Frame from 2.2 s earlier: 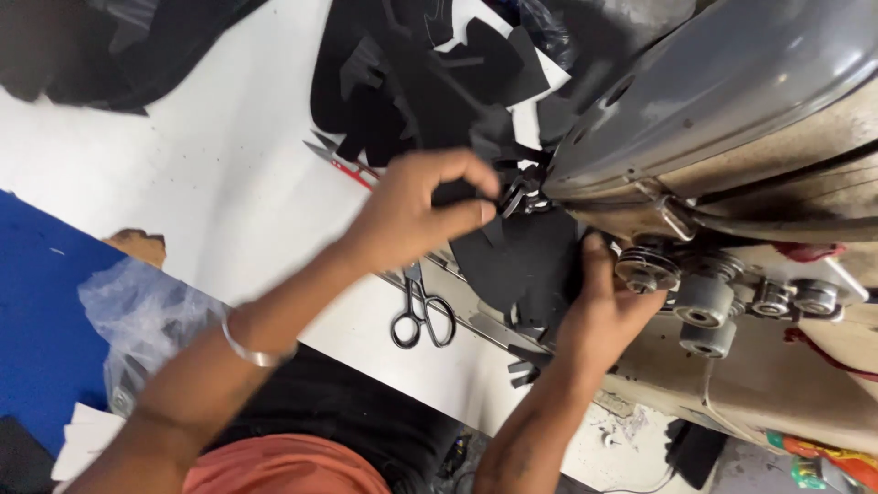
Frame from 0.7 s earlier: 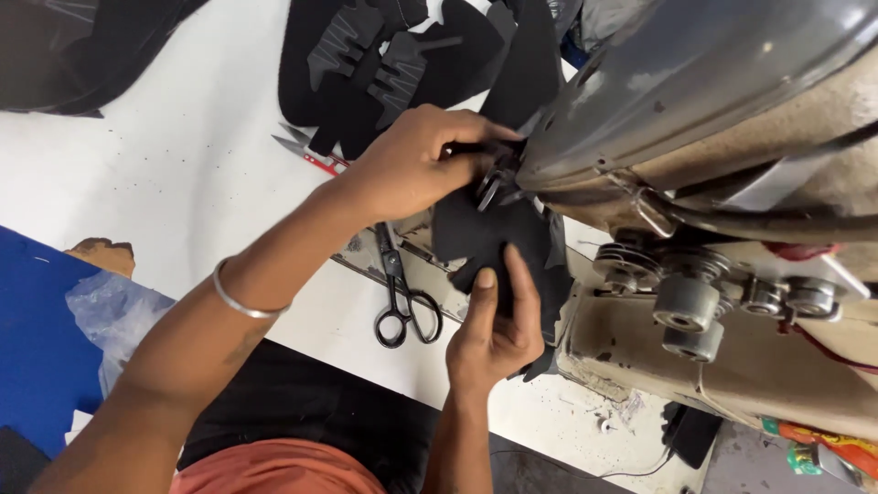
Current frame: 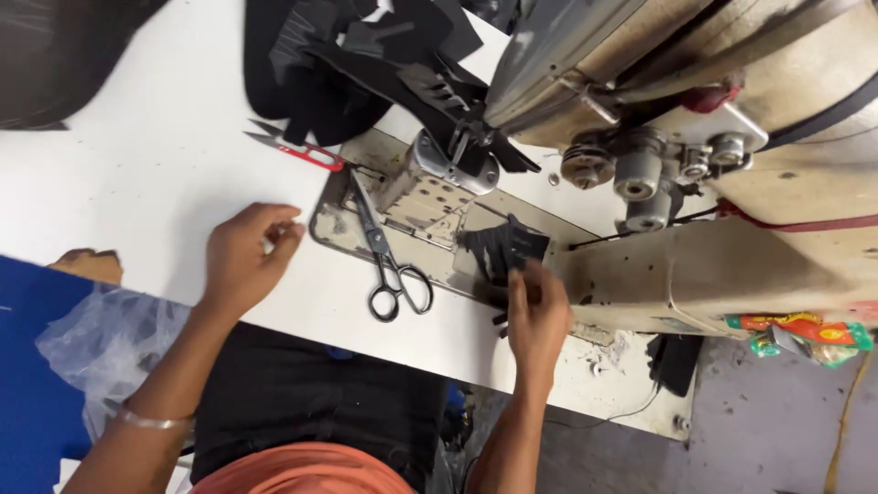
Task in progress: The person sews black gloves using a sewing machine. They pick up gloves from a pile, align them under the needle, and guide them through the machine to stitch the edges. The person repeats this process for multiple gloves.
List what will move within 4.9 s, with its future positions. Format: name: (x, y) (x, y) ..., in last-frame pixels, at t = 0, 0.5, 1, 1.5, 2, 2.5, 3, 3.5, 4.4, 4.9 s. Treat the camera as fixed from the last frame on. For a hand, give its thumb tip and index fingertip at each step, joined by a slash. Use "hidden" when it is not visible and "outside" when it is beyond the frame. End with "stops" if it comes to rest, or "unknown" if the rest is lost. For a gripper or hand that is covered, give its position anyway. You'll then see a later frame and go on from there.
grey pronged overlay piece: (501, 247) (507, 241) (517, 261) (458, 304) (411, 319) (429, 320) (439, 310) (446, 303) (439, 273) (440, 266)
left hand: (299, 227)/(294, 211) (287, 220)/(291, 212) (294, 233)/(295, 220) (403, 302)/(402, 274) (415, 301)/(422, 302) (423, 285)/(420, 277) (429, 288)/(420, 284) (429, 290)/(423, 273) (429, 263)/(423, 251) (428, 255)/(422, 244)
right hand: (517, 273)/(531, 263) (495, 249)/(523, 247) (532, 260)/(532, 263) (484, 317)/(480, 315) (464, 353)/(455, 293) (443, 312)/(441, 298) (446, 310)/(457, 284) (464, 307)/(466, 303) (743, 446)/(699, 352) (424, 92)/(414, 70)

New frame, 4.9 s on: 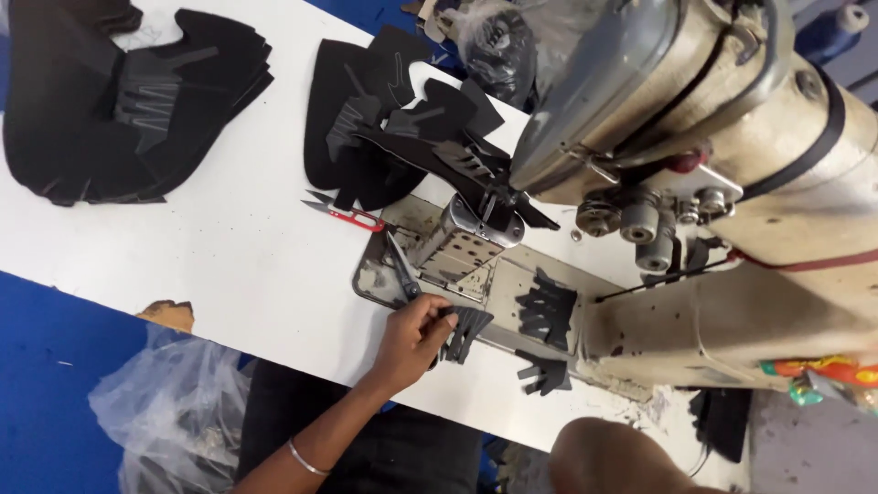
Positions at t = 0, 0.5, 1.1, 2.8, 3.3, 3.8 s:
black fabric shoe upper with grey trim: (134, 107) (134, 107) (134, 107) (116, 119) (47, 289) (233, 334)
grey pronged overlay piece: (464, 329) (456, 335) (457, 329) hidden hidden (503, 358)
left hand: (452, 319)/(447, 309) (449, 320)/(442, 309) (440, 324)/(439, 309) (158, 139)/(104, 111) (106, 268)/(107, 214) (226, 309)/(231, 269)
right hand: (452, 188)/(444, 170) (587, 371)/(514, 252) (502, 389)/(498, 380) unknown

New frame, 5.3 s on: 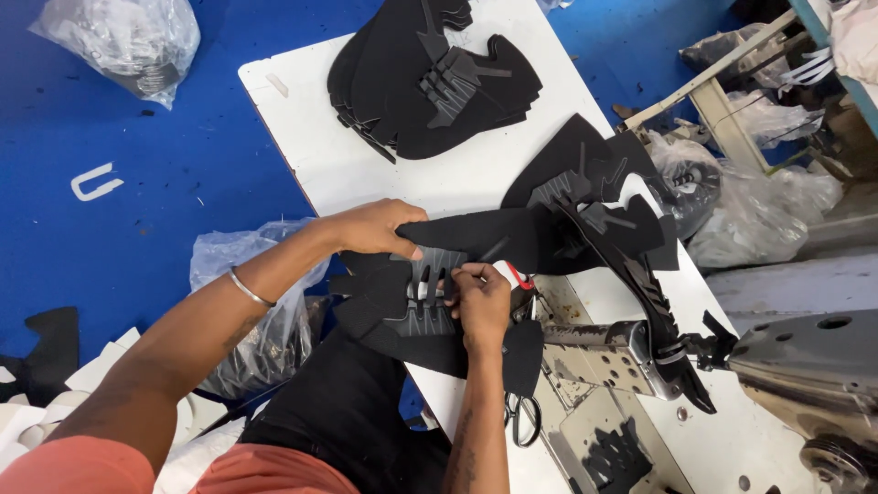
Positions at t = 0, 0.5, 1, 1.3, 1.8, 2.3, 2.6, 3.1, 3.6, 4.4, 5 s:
black fabric shoe upper with grey trim: (432, 288) (433, 287) (433, 287) (434, 288) (457, 338) (566, 478) (564, 468) (553, 456) (532, 439) (560, 389) (586, 345)
grey pronged overlay piece: (432, 272) (432, 271) (431, 272) (431, 270) (464, 367) outside (551, 493) (541, 480) (514, 459) (557, 391) (607, 350)
left hand: (417, 260)/(417, 242) (421, 258)/(421, 241) (417, 256)/(418, 244) (416, 254)/(419, 243) (443, 335)/(463, 316) (563, 484)/(576, 451) (562, 490)/(594, 433) (551, 468)/(580, 422) (540, 444)/(565, 393) (600, 385)/(601, 387) (631, 346)/(634, 347)
right hand: (457, 269)/(457, 269) (456, 269)/(455, 269) (455, 269)/(455, 269) (453, 268)/(454, 270) (537, 374)/(533, 359) outside outside (552, 491)/(550, 490) (526, 464)/(526, 465) (568, 417)/(606, 419) (624, 374)/(655, 383)

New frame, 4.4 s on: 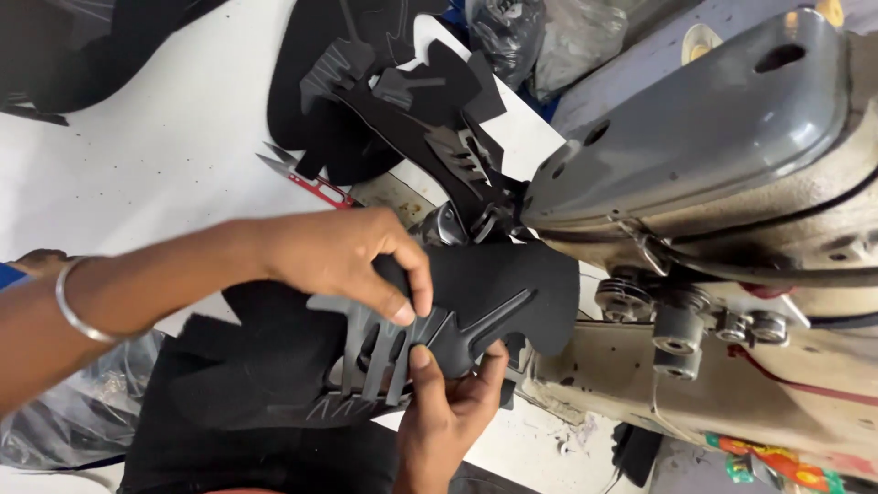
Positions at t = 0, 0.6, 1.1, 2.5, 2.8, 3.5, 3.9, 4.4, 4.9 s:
black fabric shoe upper with grey trim: (384, 336) (394, 271) (404, 258) (415, 220) (410, 222) (426, 242) (409, 243) (412, 236) (443, 250)
grey pronged overlay piece: (381, 340) (422, 264) (433, 247) (430, 224) (431, 225) (445, 241) (430, 245) (434, 225) (467, 285)
left hand: (404, 323)/(419, 316) (435, 252)/(449, 245) (447, 238)/(455, 228) (452, 291)/(458, 269) (452, 291)/(453, 270) (465, 229)/(488, 124) (454, 244)/(453, 218) (464, 220)/(469, 209) (468, 274)/(470, 252)
right hand: (418, 352)/(463, 329) (453, 280)/(494, 268) (466, 267)/(505, 269) (478, 286)/(490, 259) (478, 284)/(492, 257) (466, 275)/(498, 251) (465, 264)/(500, 243) (467, 261)/(500, 251) (498, 272)/(506, 247)

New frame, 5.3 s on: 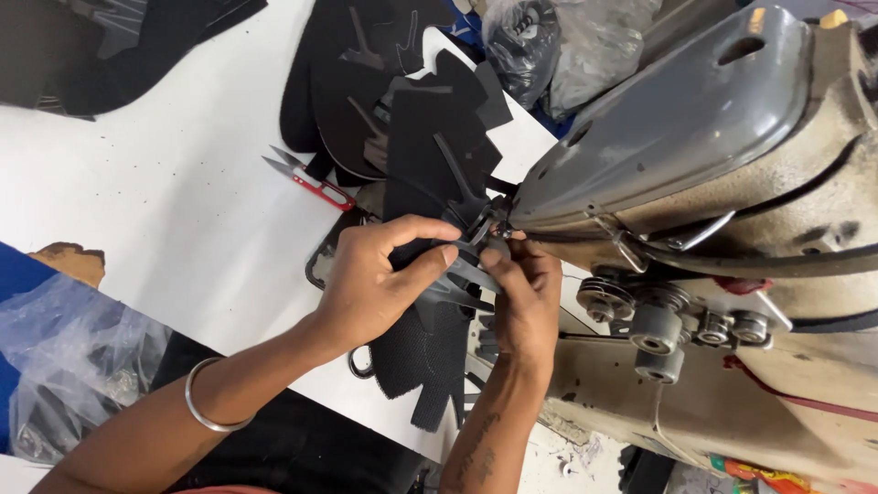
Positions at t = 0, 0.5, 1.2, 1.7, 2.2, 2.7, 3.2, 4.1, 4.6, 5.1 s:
black fabric shoe upper with grey trim: (368, 123) (368, 123) (368, 123) (368, 123) (368, 123) (368, 123) (368, 123) (234, 144) (212, 145) (211, 144)
black fabric shoe upper with grey trim: (432, 240) (432, 237) (437, 235) (443, 223) (441, 241) (407, 255) (428, 246) (449, 218) stops
grey pronged overlay piece: (456, 274) (456, 274) (467, 266) (474, 249) (469, 264) (464, 299) (450, 276) (484, 262) stops
black-handled scissors: (362, 350) (362, 350) (362, 350) (362, 350) (362, 350) (362, 350) (362, 350) (323, 362) (309, 322) (290, 339)
left hand: (450, 253)/(455, 232) (449, 243)/(456, 225) (458, 237)/(462, 221) (459, 227)/(465, 209) (453, 234)/(458, 215) (452, 283)/(452, 266) (430, 246)/(428, 231) (312, 188)/(269, 171) (289, 187)/(266, 187) (302, 186)/(272, 188)
right hand: (488, 256)/(498, 233) (491, 246)/(497, 236) (536, 281)/(551, 267) unknown

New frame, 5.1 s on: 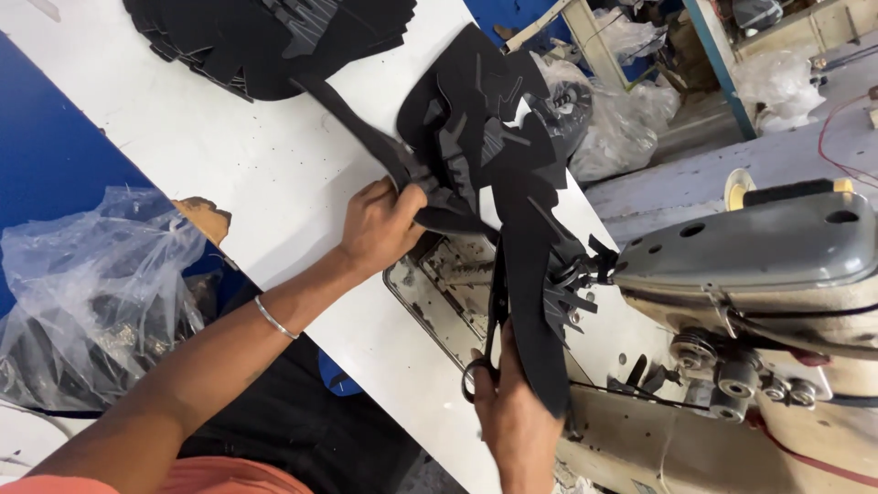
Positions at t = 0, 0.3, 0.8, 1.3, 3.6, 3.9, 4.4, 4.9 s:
black fabric shoe upper with grey trim: (398, 165) (403, 154) (431, 149) (436, 151) (645, 180) stops
black fabric shoe upper with grey trim: (535, 254) (535, 254) (535, 254) (535, 254) (535, 254) (535, 254) (524, 291) (532, 298)
grey pronged overlay piece: (562, 302) (562, 302) (562, 302) (562, 302) (562, 302) (562, 302) (555, 313) (552, 319)
black-handled scissors: (490, 336) (459, 362) (458, 347) (466, 341) (578, 349) stops
left hand: (427, 211)/(413, 208) (407, 207)/(397, 186) (390, 187)/(392, 163) (382, 188)/(394, 158) unknown
right hand: (478, 362)/(511, 322) (445, 393)/(474, 353) (437, 364)/(460, 348) (442, 360)/(464, 344) (480, 377)/(487, 362) (588, 409)/(584, 378) (595, 317)/(601, 309) (577, 308)/(578, 316)

